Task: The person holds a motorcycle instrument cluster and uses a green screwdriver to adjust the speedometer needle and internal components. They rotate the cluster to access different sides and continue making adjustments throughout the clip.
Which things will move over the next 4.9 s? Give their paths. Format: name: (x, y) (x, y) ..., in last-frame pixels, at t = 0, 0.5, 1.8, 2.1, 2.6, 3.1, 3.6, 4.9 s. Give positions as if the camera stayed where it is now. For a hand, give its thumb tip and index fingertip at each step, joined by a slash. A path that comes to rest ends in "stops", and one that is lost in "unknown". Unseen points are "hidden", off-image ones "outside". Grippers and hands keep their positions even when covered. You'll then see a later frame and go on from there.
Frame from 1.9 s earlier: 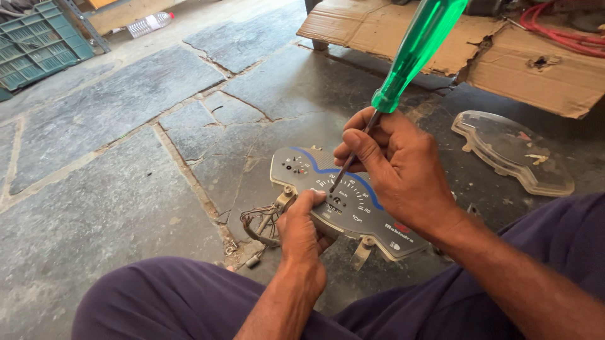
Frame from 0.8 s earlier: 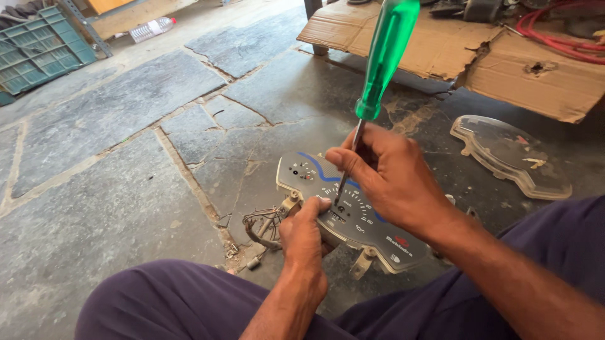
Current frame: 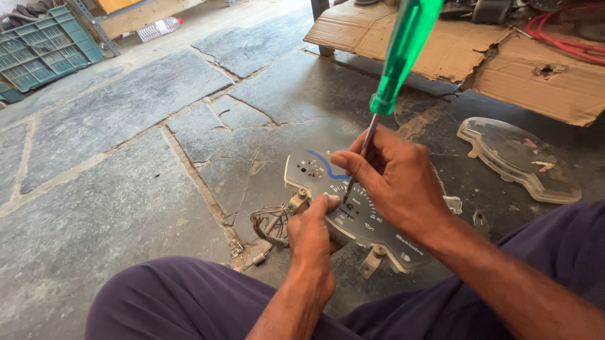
motorcycle instrument cluster: (355, 210) (354, 210) (290, 167) (291, 167) (294, 164) (295, 165) (295, 166) (303, 166)
green-handled screwdriver: (387, 92) (391, 93) (403, 148) (404, 148) stops
left hand: (331, 200)/(336, 204) (330, 199)/(335, 201) (213, 197)/(253, 168) (215, 195)/(254, 168) (208, 196)/(250, 166) (211, 194)/(256, 166) (214, 191)/(252, 165) (225, 183)/(269, 163)
right hand: (340, 159)/(349, 160) (345, 153)/(347, 149) (388, 159)/(379, 160) (388, 159)/(377, 159) (390, 159)/(378, 158) (390, 159)/(378, 159) (391, 160)/(380, 157) (392, 158)/(389, 168)

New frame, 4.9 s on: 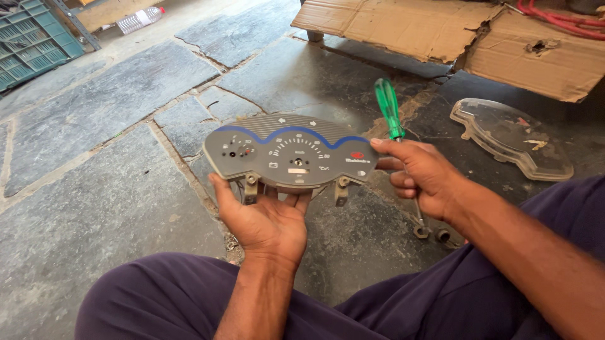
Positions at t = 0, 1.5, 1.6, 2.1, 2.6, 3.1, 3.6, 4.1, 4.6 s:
motorcycle instrument cluster: (291, 156) (341, 157) (344, 156) (345, 161) (342, 161) (305, 168) (300, 179) stops
green-handled screwdriver: (396, 135) (446, 116) (448, 115) (446, 116) (416, 93) (478, 35) (394, 89) (376, 160) (372, 163)
left hand: (210, 177)/(256, 154) (290, 160)/(324, 214) (321, 169)/(318, 229) (380, 205)/(376, 145) (331, 151)/(325, 139) (286, 135)/(280, 119) (282, 146)/(281, 133) (287, 153)/(278, 135) (288, 156)/(280, 136)
right hand: (381, 143)/(379, 154) (410, 126)/(418, 131) (413, 125)/(419, 130) (408, 125)/(417, 130) (394, 101)/(385, 116) (469, 12)/(436, 52) (382, 115)/(373, 84) (394, 172)/(383, 148) (403, 175)/(379, 154)

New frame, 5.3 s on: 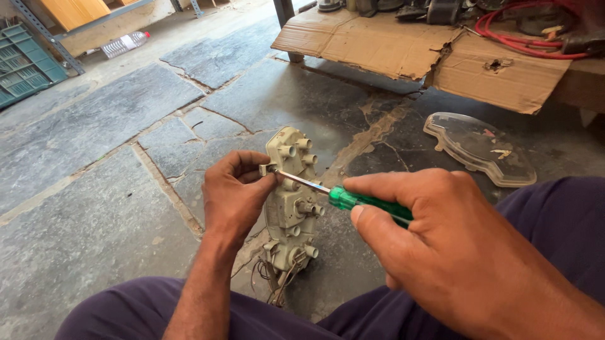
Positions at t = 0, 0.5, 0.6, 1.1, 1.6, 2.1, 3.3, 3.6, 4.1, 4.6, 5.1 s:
motorcycle instrument cluster: (289, 200) (293, 203) (293, 202) (298, 204) (298, 208) (300, 214) (292, 212) stops
green-handled screwdriver: (345, 198) (371, 186) (379, 190) (394, 204) (389, 226) (360, 215) (377, 193) (378, 193) (381, 198) (375, 188) (376, 198)
left hand: (274, 176)/(268, 159) (270, 187)/(267, 156) (262, 178)/(270, 155) (273, 167)/(283, 172) (274, 170)/(281, 178) (277, 176)/(282, 186) (262, 166)/(270, 180) (260, 167)/(267, 178) (259, 168)/(266, 179) (258, 165)/(263, 180) (256, 166)/(261, 180)
right hand: (361, 213)/(351, 191) (391, 175)/(383, 176) (400, 183)/(391, 176) (421, 207)/(397, 185) (397, 229)/(384, 217) (418, 258)/(387, 222) (432, 181)/(407, 172) (432, 194)/(418, 179) (420, 202)/(413, 191) (410, 201)/(405, 177) (429, 186)/(411, 195)

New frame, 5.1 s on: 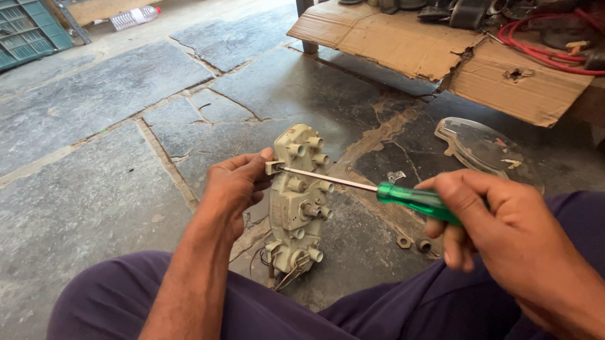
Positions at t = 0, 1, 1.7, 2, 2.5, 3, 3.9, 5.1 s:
motorcycle instrument cluster: (297, 199) (292, 200) (293, 200) (293, 201) (291, 202) (291, 205) (292, 209) (298, 211)
green-handled screwdriver: (390, 194) (382, 194) (382, 189) (379, 195) (363, 197) (388, 244) stops
left hand: (269, 152)/(272, 166) (269, 178)/(268, 168) (269, 177)/(267, 167) (269, 175)/(266, 167) (269, 175)/(268, 166) (279, 184)/(277, 169) (285, 161)/(278, 192) (291, 169)/(277, 202)
right hand: (448, 187)/(425, 195) (430, 188)/(414, 187) (418, 205)/(415, 180) (426, 199)/(415, 189) (371, 211)/(374, 200) (287, 175)/(291, 171) (291, 185)/(295, 185) (296, 198)/(299, 192)

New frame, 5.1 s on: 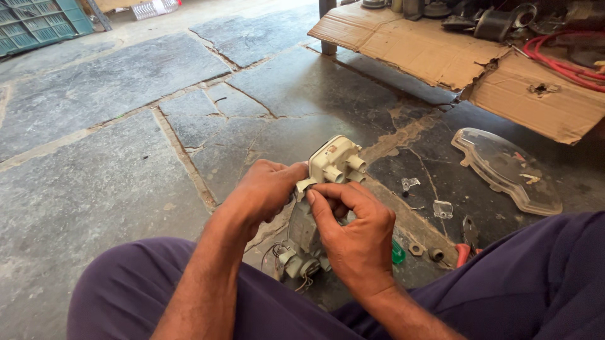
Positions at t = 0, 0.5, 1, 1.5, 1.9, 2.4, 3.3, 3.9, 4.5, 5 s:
motorcycle instrument cluster: (312, 208) (313, 207) (326, 205) (338, 199) (347, 200) (348, 205) (364, 187) (375, 198) (411, 148) (391, 163)
left hand: (306, 165)/(291, 197) (304, 161)/(308, 176) (317, 173)/(323, 176) (328, 146)/(318, 193) (338, 163)/(323, 171) (359, 153)/(323, 174) (389, 118)/(348, 151) (387, 111)/(362, 154) (370, 311)/(353, 299) (357, 273)/(335, 259)
right hand: (312, 194)/(315, 188) (311, 200)/(315, 188) (323, 192)/(338, 186) (350, 185)/(352, 183) (353, 182)/(359, 179) (367, 182)/(366, 185) (398, 156)/(386, 159) (421, 167)/(403, 170) (498, 144)/(485, 145) (479, 163)/(464, 159)

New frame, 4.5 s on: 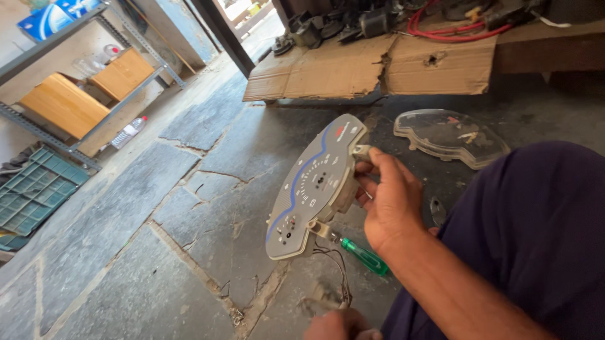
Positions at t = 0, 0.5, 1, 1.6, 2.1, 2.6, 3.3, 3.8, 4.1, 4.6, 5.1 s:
motorcycle instrument cluster: (315, 187) (311, 203) (279, 201) (262, 231) (240, 234) (236, 241) (268, 262) stops
green-handled screwdriver: (352, 247) (352, 247) (352, 247) (349, 252) (347, 255) (348, 257) (315, 182) (271, 222) (267, 238) (267, 236) (276, 225)
left hand: (373, 333)/(357, 327) (337, 305)/(318, 299) (237, 261)/(271, 227) (162, 275)/(221, 246) (147, 301)/(196, 260) (137, 239)/(192, 236) (192, 238)/(235, 253) (258, 269)/(213, 241) (255, 262)/(215, 241) (253, 262)/(219, 240) (256, 265)/(220, 243)
right hand: (376, 154)/(371, 158) (376, 172)/(369, 172) (350, 181)/(342, 180) (339, 192)/(319, 207) (358, 236)/(356, 235) (356, 286)/(356, 246) (332, 160)/(344, 148) (288, 192)/(300, 171) (280, 209)/(292, 187) (280, 209)/(292, 187) (289, 204)/(296, 182)

